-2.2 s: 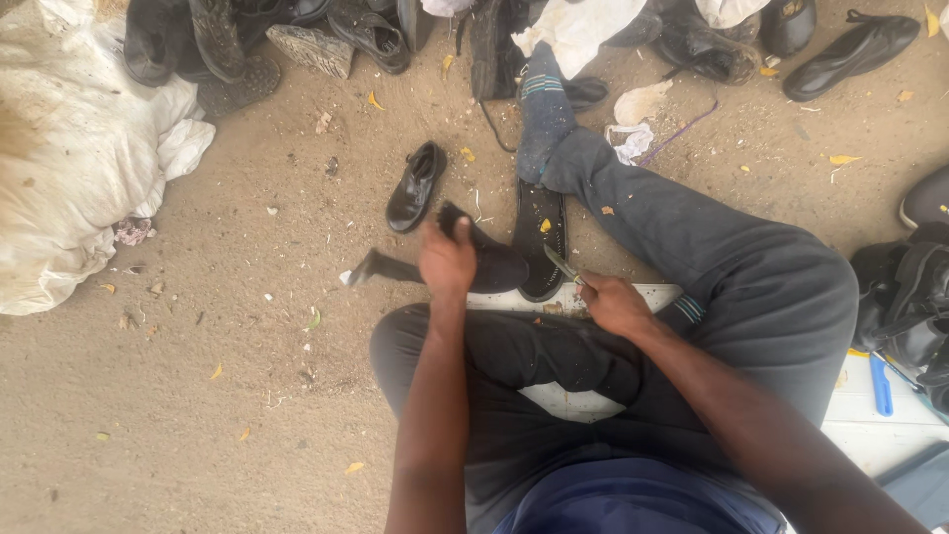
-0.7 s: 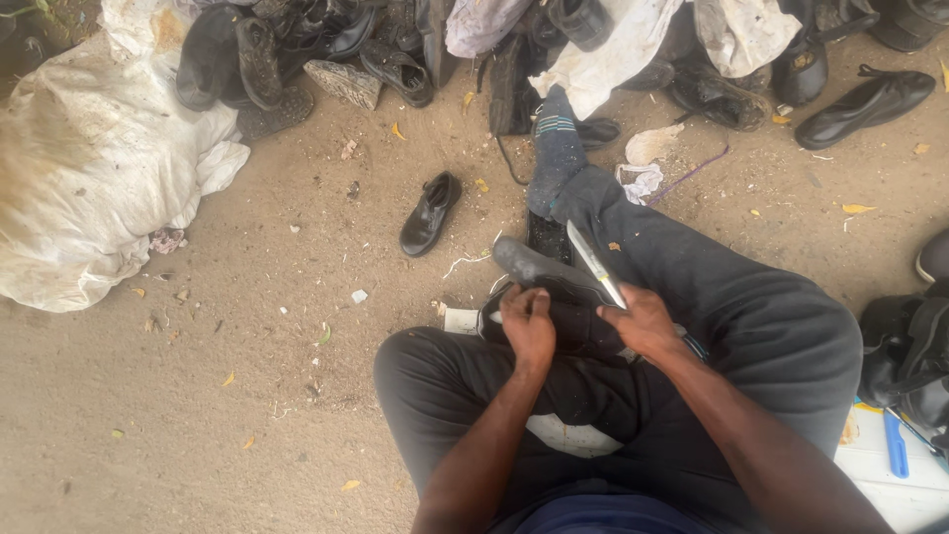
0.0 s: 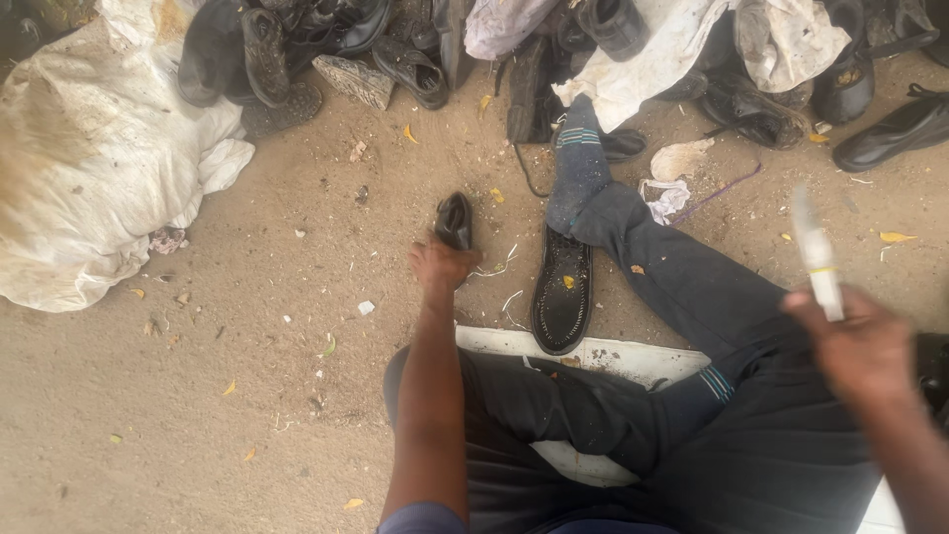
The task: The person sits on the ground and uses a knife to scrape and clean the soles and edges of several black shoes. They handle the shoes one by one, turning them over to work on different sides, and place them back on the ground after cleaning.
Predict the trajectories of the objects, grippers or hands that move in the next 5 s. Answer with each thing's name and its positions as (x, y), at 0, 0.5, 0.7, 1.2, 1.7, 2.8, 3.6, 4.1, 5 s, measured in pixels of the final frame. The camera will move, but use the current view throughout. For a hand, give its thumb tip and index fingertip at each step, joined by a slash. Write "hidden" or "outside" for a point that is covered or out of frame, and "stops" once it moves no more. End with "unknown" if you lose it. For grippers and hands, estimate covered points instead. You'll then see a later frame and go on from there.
knife with pale handle: (817, 264) (595, 320) (599, 329) (591, 325) (601, 312) (703, 299) (622, 319) (556, 366) (538, 367)
black sole with white stitching: (564, 289) (564, 289) (564, 289) (564, 289) (564, 289) (450, 325) hidden hidden hidden
small black lace-up shoe: (452, 230) (492, 291) (488, 289) (492, 286) (481, 291) (505, 305) (512, 294) (522, 283) (521, 285)
left hand: (474, 257)/(433, 239) (506, 286)/(494, 299) (501, 277)/(464, 297) (477, 297)/(469, 277) (499, 300)/(466, 297) (419, 299)/(431, 298) (505, 314)/(496, 303) (517, 316)/(500, 302) (515, 314)/(511, 296)
right hand: (755, 302)/(762, 309) (589, 353)/(593, 360) (595, 359)/(601, 370) (593, 357)/(603, 370) (584, 347)/(612, 343) (664, 320)/(665, 329) (623, 343)/(617, 369) (557, 404)/(565, 423) (542, 413)/(549, 428)

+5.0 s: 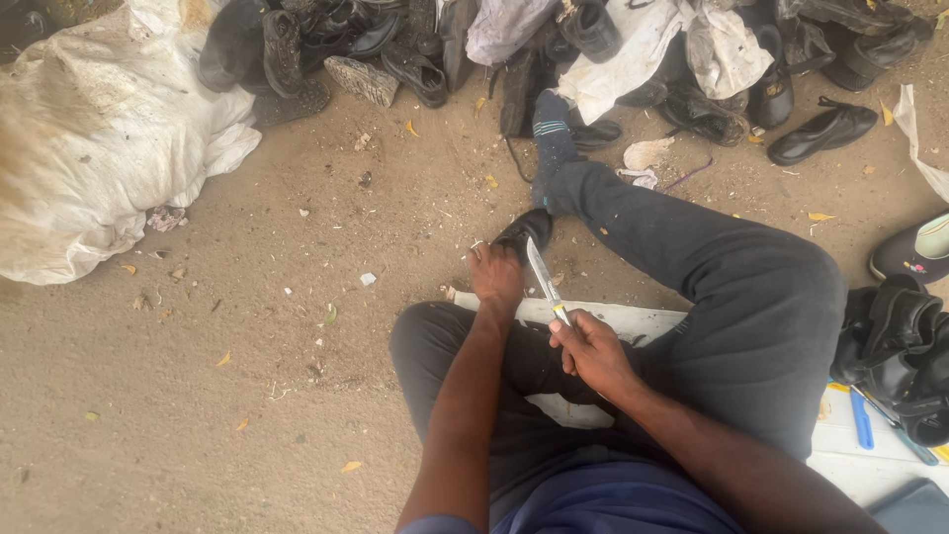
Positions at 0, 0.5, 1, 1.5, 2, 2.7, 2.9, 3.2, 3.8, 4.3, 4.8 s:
knife with pale handle: (547, 286) (573, 295) (543, 302) (549, 267) (565, 257) (553, 259) (547, 255) (550, 263) (541, 257) (546, 266) (541, 286)
left hand: (513, 266)/(508, 251) (511, 260)/(506, 254) (509, 264)/(511, 254) (528, 258)/(521, 249) (523, 255)/(522, 247) (528, 255)/(526, 248) (527, 252)/(525, 249) (528, 251)/(527, 248) (524, 249)/(523, 244) stops
right hand: (553, 323)/(557, 340) (580, 331)/(581, 342) (556, 331)/(558, 336) (565, 299)/(562, 289) (585, 283)/(582, 261) (569, 285)/(567, 262) (564, 278)/(561, 260) (575, 289)/(569, 265) (557, 282)/(554, 259) (553, 277)/(553, 271) (544, 298)/(543, 293)

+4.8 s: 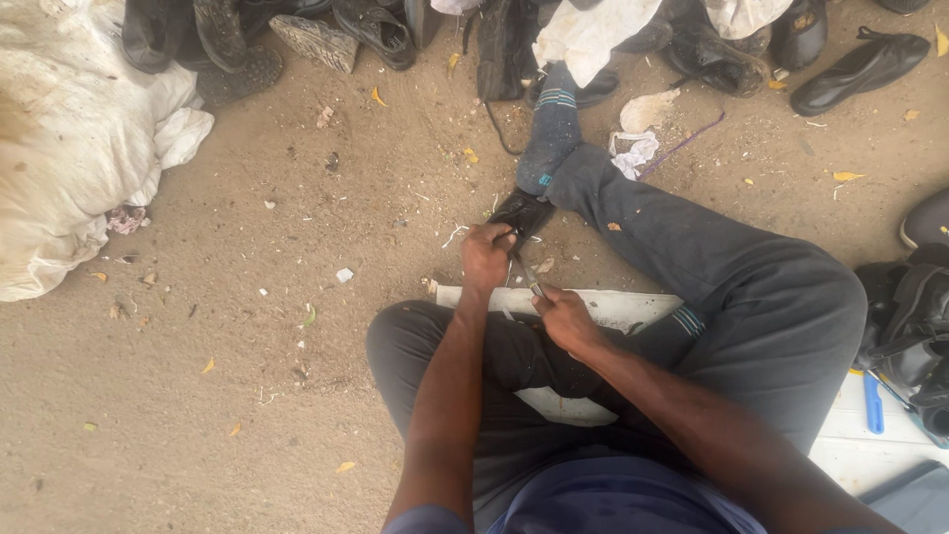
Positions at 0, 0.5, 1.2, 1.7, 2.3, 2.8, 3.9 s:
knife with pale handle: (531, 279) (556, 281) (579, 294) (576, 288) (577, 290) (585, 250) (565, 264)
small black lace-up shoe: (516, 221) (539, 222) (570, 227) (578, 230) (580, 231) (549, 219) (546, 229)
left hand: (510, 236)/(507, 226) (547, 242)/(547, 236) (575, 233)/(576, 226) (576, 226)/(577, 221) (567, 248)/(571, 247) (575, 229)/(571, 225) (551, 212)/(553, 213)
right hand: (534, 294)/(534, 285) (555, 297)/(550, 295) (574, 314)/(579, 301) (568, 299)/(566, 292) (575, 315)/(568, 310) (589, 269)/(587, 262) (566, 280)/(572, 268)

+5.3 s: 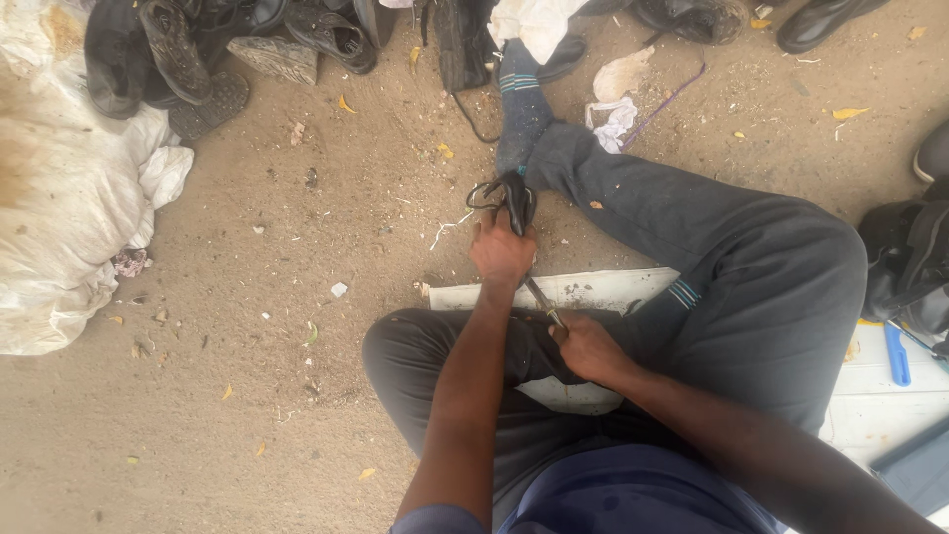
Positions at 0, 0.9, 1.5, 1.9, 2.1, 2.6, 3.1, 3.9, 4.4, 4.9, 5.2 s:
knife with pale handle: (544, 303) (543, 294) (550, 312) (552, 287) (548, 287) (539, 290) (540, 286) (528, 297) (544, 264) (527, 271) (527, 269)
small black lace-up shoe: (513, 215) (505, 220) (509, 226) (482, 228) (486, 229) (490, 230) (482, 231) (483, 222) (471, 257) (464, 258) (465, 252)
left hand: (525, 226)/(505, 207) (523, 216)/(493, 211) (524, 206)/(488, 204) (515, 213)/(452, 199) (504, 216)/(455, 193) (503, 208)/(465, 212) (535, 232)/(516, 229) (525, 202)/(507, 213) (514, 240)/(490, 231) (504, 231)/(485, 233) (498, 220)/(485, 225)
right hand: (549, 322)/(554, 321) (545, 316)/(542, 316) (557, 338)/(560, 339) (561, 307)/(567, 304) (555, 305)/(559, 305) (542, 305)/(545, 309) (544, 299)/(545, 299) (531, 322)/(533, 325) (555, 288)/(557, 276) (534, 293)/(536, 275) (535, 285)/(538, 271)

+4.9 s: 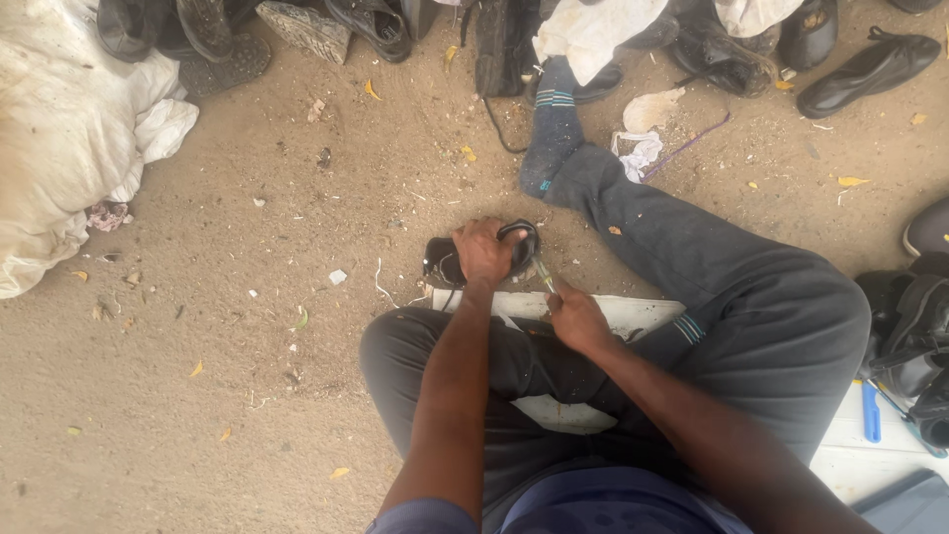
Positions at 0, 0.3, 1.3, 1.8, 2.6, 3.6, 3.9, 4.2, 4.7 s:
knife with pale handle: (544, 274) (543, 273) (544, 270) (540, 258) (526, 281) (509, 301) (533, 250) (520, 250) (520, 263)
small black lace-up shoe: (480, 255) (483, 249) (490, 235) (492, 235) (489, 234) (490, 233) (489, 231) (482, 236) (479, 230)
left hand: (526, 233)/(506, 232) (521, 221)/(506, 225) (497, 191)/(481, 209) (533, 211)/(505, 181) (533, 205)/(507, 180) (486, 182)/(470, 168) (452, 220)/(415, 179) (490, 227)/(474, 218) (494, 216)/(479, 212)
right hand: (549, 297)/(552, 280) (549, 290)/(553, 276) (552, 292)/(553, 275) (549, 275)/(552, 257) (536, 297)/(532, 287) (528, 319)/(523, 303) (545, 270)/(547, 263) (536, 269)/(536, 266) (533, 277)/(534, 272)

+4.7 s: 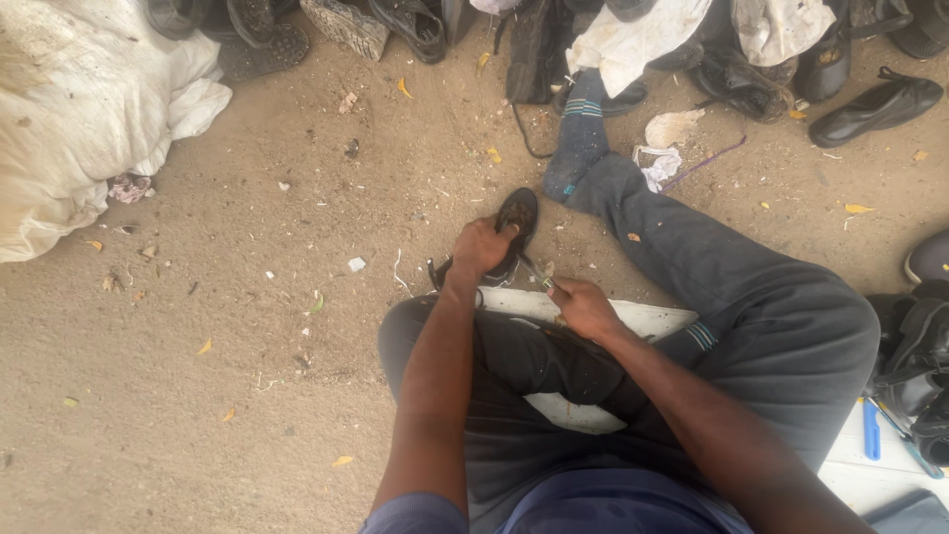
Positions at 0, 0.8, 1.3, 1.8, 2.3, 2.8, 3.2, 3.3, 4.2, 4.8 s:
knife with pale handle: (538, 274) (552, 286) (535, 271) (541, 241) (684, 210) (940, 154) (583, 262) (579, 265) (560, 262) (567, 307)
small black lace-up shoe: (506, 237) (505, 237) (527, 249) (527, 249) (527, 249) (538, 249) (540, 256) (477, 205) hidden hidden
black leather shoe upper with lace: hidden (460, 229) (412, 225) (472, 278) (637, 201) hidden hidden hidden hidden hidden
dusty black leather shoe: (534, 55) (534, 55) (534, 55) (534, 55) (534, 55) (534, 55) (534, 55) (534, 55) (492, 53) (474, 232)
left hand: (518, 227)/(501, 222) (472, 223)/(468, 209) (419, 210)/(424, 206) (517, 279)/(513, 259) (396, 263)/(382, 260) (511, 271)/(484, 221) (485, 285)/(470, 236) (433, 245)/(422, 208) (486, 89)/(477, 92) (473, 254)/(451, 237)
right hand: (550, 289)/(551, 285) (565, 306)/(567, 292) (557, 299)/(556, 278) (517, 269)/(526, 256) (655, 208)/(666, 189) (823, 204)/(831, 186) (588, 285)/(593, 272) (586, 288)/(591, 276) (573, 284)/(576, 272) (574, 332)/(579, 313)

